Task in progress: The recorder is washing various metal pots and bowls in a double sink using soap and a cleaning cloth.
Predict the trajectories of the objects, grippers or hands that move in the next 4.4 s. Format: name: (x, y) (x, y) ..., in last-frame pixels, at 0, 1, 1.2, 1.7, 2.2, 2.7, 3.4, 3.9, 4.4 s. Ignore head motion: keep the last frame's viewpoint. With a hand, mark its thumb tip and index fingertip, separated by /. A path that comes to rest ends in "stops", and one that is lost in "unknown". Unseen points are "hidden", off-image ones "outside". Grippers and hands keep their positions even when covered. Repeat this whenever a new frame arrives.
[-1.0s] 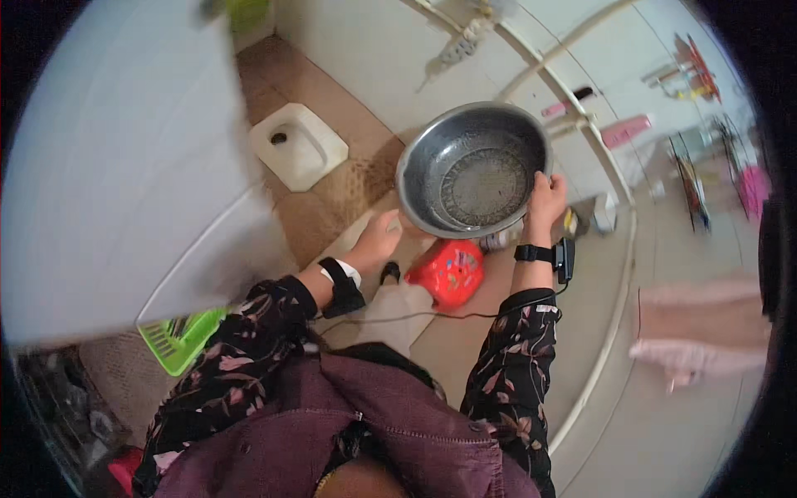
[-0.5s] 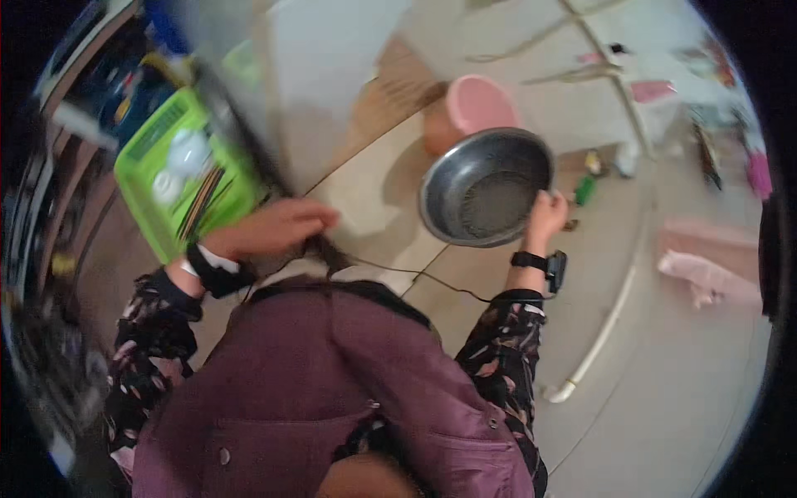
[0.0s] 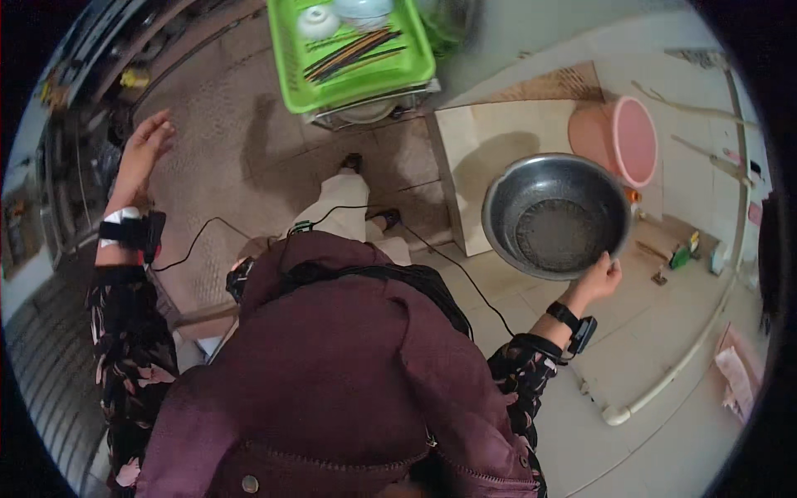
large steel basin: (557, 217) (326, 160) (256, 138) (52, 144) (35, 262) (68, 300) (72, 300) (76, 297) (68, 312)
left hand: (163, 125)/(168, 114) (85, 228)/(85, 221) (92, 236)/(93, 225) (46, 322)/(59, 291) (62, 320)/(64, 310) (93, 324)/(96, 325) (100, 321)/(105, 322) (104, 315)/(113, 320) (105, 333)/(111, 337)
right hand: (607, 253)/(611, 255) (473, 294)/(488, 257) (429, 249)/(433, 200) unknown

